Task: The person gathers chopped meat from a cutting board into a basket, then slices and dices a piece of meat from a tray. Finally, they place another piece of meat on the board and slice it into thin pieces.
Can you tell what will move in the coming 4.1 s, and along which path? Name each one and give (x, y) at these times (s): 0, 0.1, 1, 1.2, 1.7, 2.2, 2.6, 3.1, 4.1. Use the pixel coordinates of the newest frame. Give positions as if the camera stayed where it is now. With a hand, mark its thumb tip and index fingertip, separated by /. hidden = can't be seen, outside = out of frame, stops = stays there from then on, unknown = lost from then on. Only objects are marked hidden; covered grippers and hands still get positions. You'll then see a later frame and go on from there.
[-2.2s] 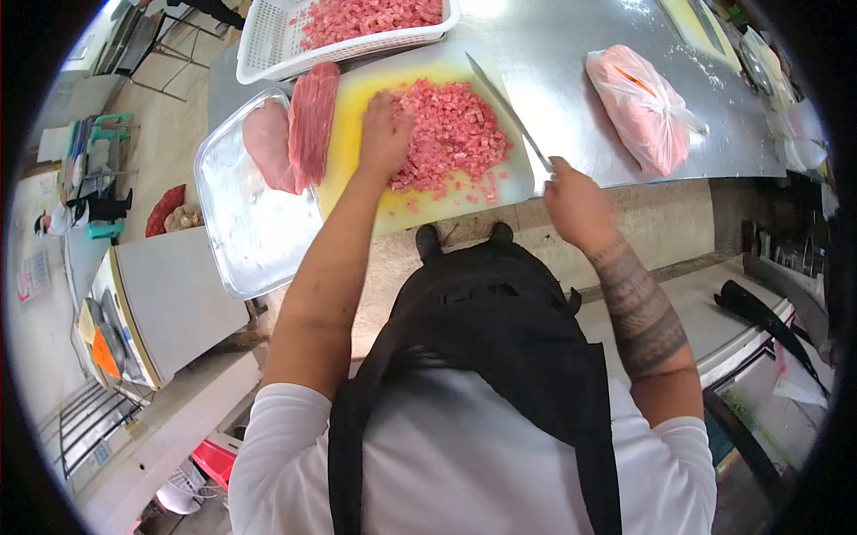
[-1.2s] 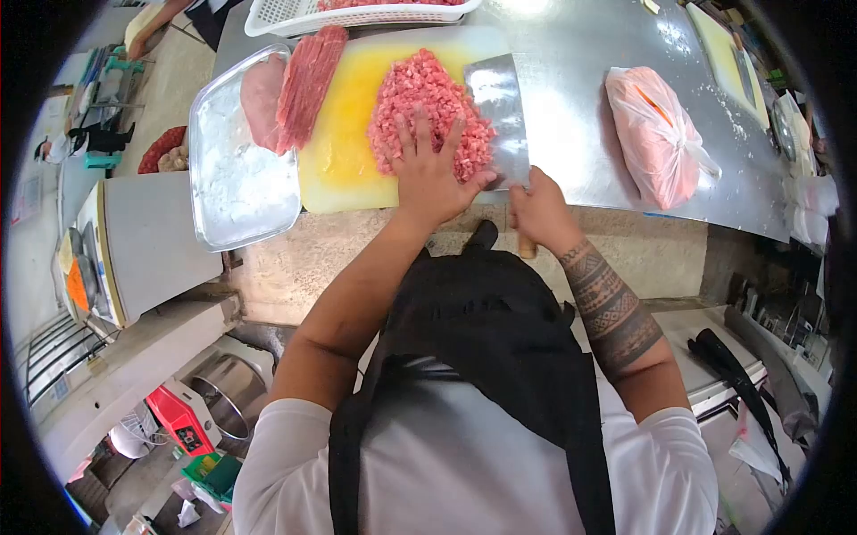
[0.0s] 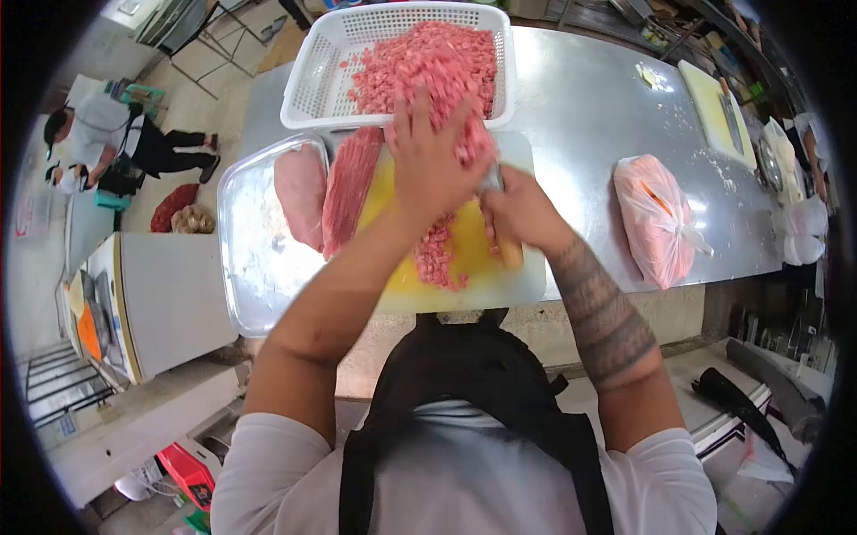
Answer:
steel cleaver with wooden handle: (491, 179) (472, 144) (532, 263) (515, 240) (506, 259) (509, 259) (501, 260) (444, 245) (535, 292)
pile of chopped meat: (438, 96) (441, 72) (460, 234) (461, 237) (459, 254) (463, 250) (462, 248) (445, 238) (464, 244)
left hand: (491, 155)/(473, 101) (481, 107)/(462, 60) (488, 212)/(500, 169) (469, 237)/(493, 197) (445, 304)/(442, 240) (461, 304)/(467, 250) (461, 305)/(466, 250) (453, 284)/(453, 238) (435, 258)/(422, 212)
right hand: (483, 196)/(483, 195) (478, 159)/(478, 161) (520, 312)/(522, 304) (516, 291)/(519, 285) (515, 312)/(516, 305) (506, 309)/(509, 302) (491, 308)/(493, 304) (428, 311)/(431, 305) (521, 342)/(523, 332)

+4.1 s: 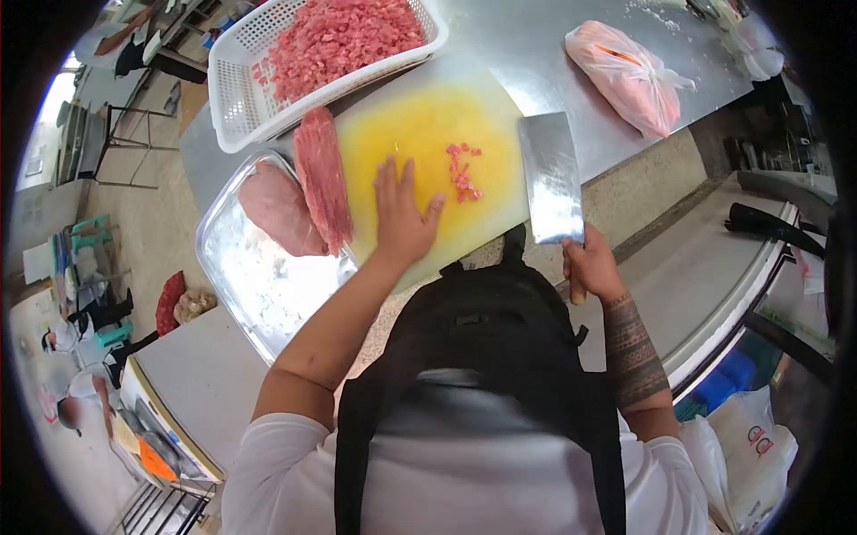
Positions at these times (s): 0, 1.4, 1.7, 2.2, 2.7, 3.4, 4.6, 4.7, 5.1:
steel cleaver with wooden handle: (553, 187) (463, 155) (419, 137) (405, 140) (464, 141) (439, 141) (451, 133) (457, 131) (460, 130)
long slab of red meat: (321, 178) (321, 178) (326, 175) (359, 169) (382, 182) (379, 181) (411, 189) stops
narrow strip of red meat: hidden hidden hidden hidden hidden (318, 298) (294, 284) stops
left hand: (442, 199)/(407, 161) (280, 176)/(306, 176) (297, 184)/(322, 196) (355, 146)/(328, 164) (383, 167)/(357, 171) (283, 255)/(254, 270) (402, 217)/(414, 175) stops
right hand: (565, 242)/(561, 232) (521, 197)/(526, 189) (478, 166)/(485, 160) (468, 167)/(468, 156) (522, 174)/(523, 162) (516, 193)/(499, 167) (523, 191)/(507, 164) (525, 194)/(510, 168) (526, 196)/(514, 169)

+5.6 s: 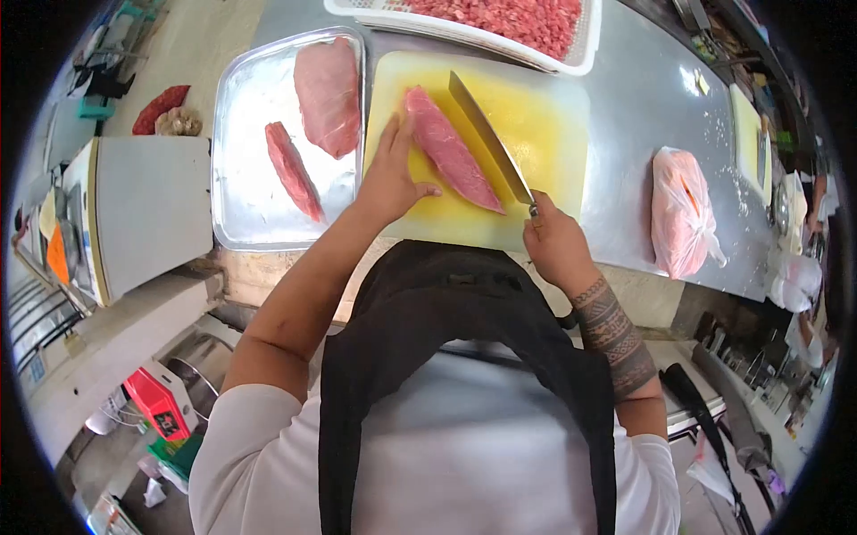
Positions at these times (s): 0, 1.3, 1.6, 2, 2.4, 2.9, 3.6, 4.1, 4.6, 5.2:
steel cleaver with wooden handle: (494, 144) (417, 94) (455, 143) (453, 140) (464, 146) (439, 124) (436, 133) (456, 153) (449, 143) (417, 111)
long slab of red meat: (449, 150) (435, 137) (450, 152) (451, 153) (453, 150) (453, 142) (454, 140) (459, 144) (462, 142) (453, 126)
left hand: (439, 189)/(411, 117) (422, 131)/(413, 98) (423, 132)/(412, 97) (430, 132)/(411, 103) (431, 131)/(409, 97) (424, 132)/(407, 103) (426, 133)/(406, 108) (427, 137)/(408, 107) (411, 129)/(409, 108) (409, 132)/(405, 112)
right hand: (531, 223)/(532, 196) (463, 164)/(468, 153) (504, 221)/(506, 206) (507, 226)/(508, 211) (515, 224)/(518, 212) (497, 209)/(498, 193) (492, 214)/(491, 204) (506, 235)/(510, 222) (510, 235)/(511, 218) (459, 177)/(461, 164)

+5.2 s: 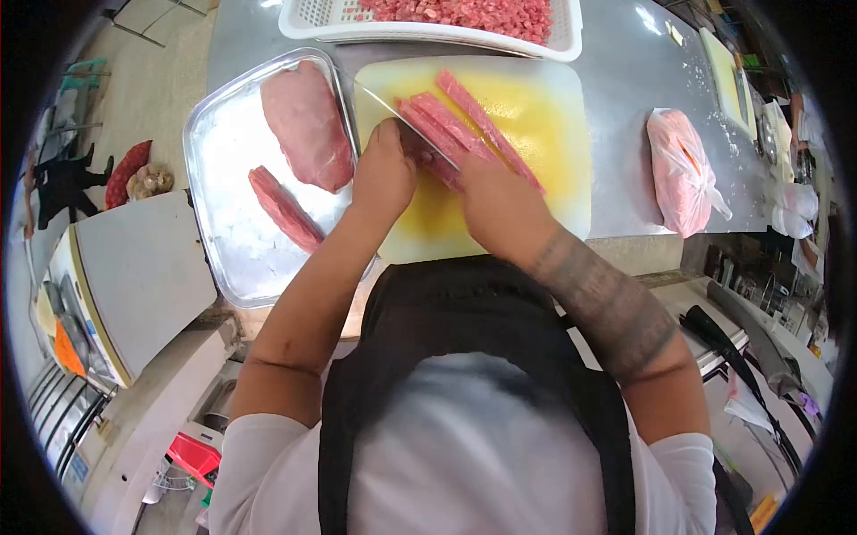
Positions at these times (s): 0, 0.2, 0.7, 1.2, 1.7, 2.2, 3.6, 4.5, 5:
steel cleaver with wooden handle: (415, 131) (471, 183) (463, 150) (419, 135) (467, 187) (459, 181) (529, 143) (590, 202) (587, 184)
long slab of red meat: (453, 136) (464, 150) (463, 151) (454, 141) (463, 153) (463, 152) (466, 153) (479, 163) (459, 166)
left hand: (408, 151)/(398, 131) (414, 153)/(402, 132) (421, 151)/(402, 134) (409, 155)/(404, 133) (411, 154)/(401, 138) (414, 157)/(406, 145) (432, 153)/(426, 112) (455, 168)/(491, 139) (470, 201)/(443, 160)
right hand: (475, 194)/(473, 179) (544, 261)/(543, 248) (534, 237)/(536, 222) (491, 206)/(490, 196) (532, 260)/(533, 248) (532, 265)/(536, 248) (563, 248)/(568, 227) (567, 276)/(578, 274) (585, 248)/(592, 240)

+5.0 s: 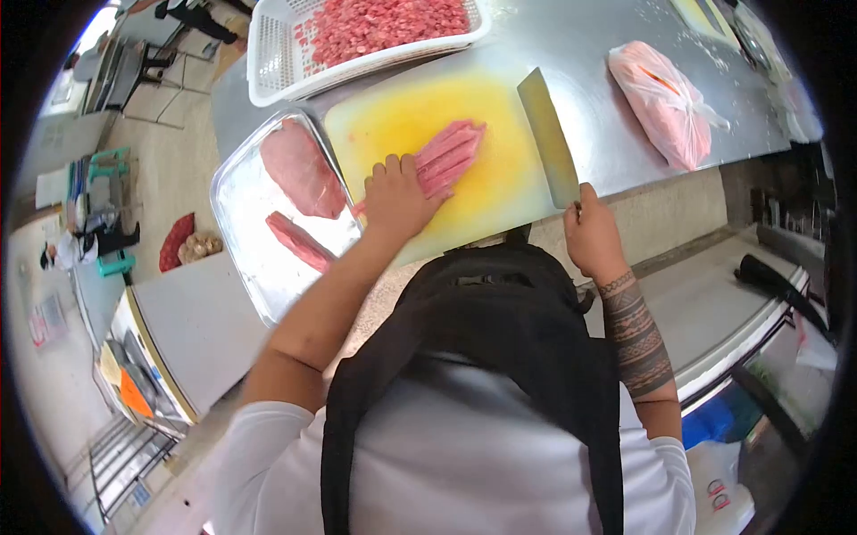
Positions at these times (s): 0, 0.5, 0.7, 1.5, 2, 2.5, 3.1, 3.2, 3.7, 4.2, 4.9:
steel cleaver with wooden handle: (550, 143) (483, 130) (500, 128) (505, 142) (478, 128) (490, 122) (478, 128) (471, 133) (436, 109) (427, 103) (423, 111)
long slab of red meat: (426, 167) (413, 172) (413, 170) (407, 174) (405, 176) (403, 176) (400, 178) (398, 179) (398, 180) stops
left hand: (446, 196)/(410, 166) (464, 174)/(407, 136) (461, 170)/(405, 136) (462, 129)/(452, 119) (458, 131)/(448, 124) (461, 139)/(441, 126) (458, 142)/(441, 125) (456, 140)/(442, 125) (453, 141)/(440, 130) (453, 140)/(439, 128) (453, 152)/(436, 137)
right hand: (570, 207)/(577, 198) (534, 189)/(536, 175) (544, 180)/(546, 164) (565, 204)/(535, 140) (532, 190)/(500, 126) (543, 186)/(517, 123) (536, 193)/(504, 130) (529, 198)/(496, 133) (498, 176)/(467, 119) (486, 166)/(456, 108) (491, 179)/(458, 122)

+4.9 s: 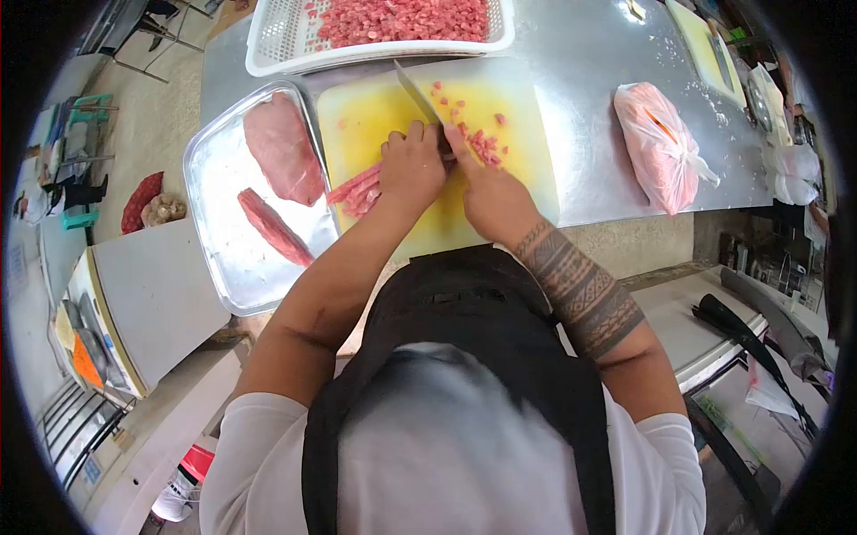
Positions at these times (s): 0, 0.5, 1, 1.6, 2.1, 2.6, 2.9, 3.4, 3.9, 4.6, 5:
steel cleaver with wooden handle: (426, 112) (416, 104) (418, 108) (431, 139) (414, 126) (402, 122) (427, 151) (434, 155) (530, 120) (549, 144) (548, 143)
long slab of red meat: (376, 179) (373, 182) (373, 182) (365, 183) (363, 186) (363, 188) (364, 186) (371, 186) (385, 170) (394, 163) (394, 163)
left hand: (444, 157)/(430, 139) (434, 152)/(425, 135) (430, 149)/(423, 135) (432, 161)/(420, 136) (422, 156)/(415, 141) (419, 156)/(412, 141) (416, 157)/(412, 139) (428, 180)/(404, 145) (421, 171)/(382, 134) (491, 146)/(484, 125) (503, 121)/(494, 115)
right hand: (480, 194)/(459, 131) (465, 172)/(444, 112) (460, 174)/(443, 115) (481, 213)/(459, 145) (462, 198)/(442, 136) (450, 188)/(432, 133) (478, 216)/(453, 146) (479, 217)/(464, 158) (569, 195)/(568, 161) (561, 218)/(568, 187) (557, 217)/(566, 210)

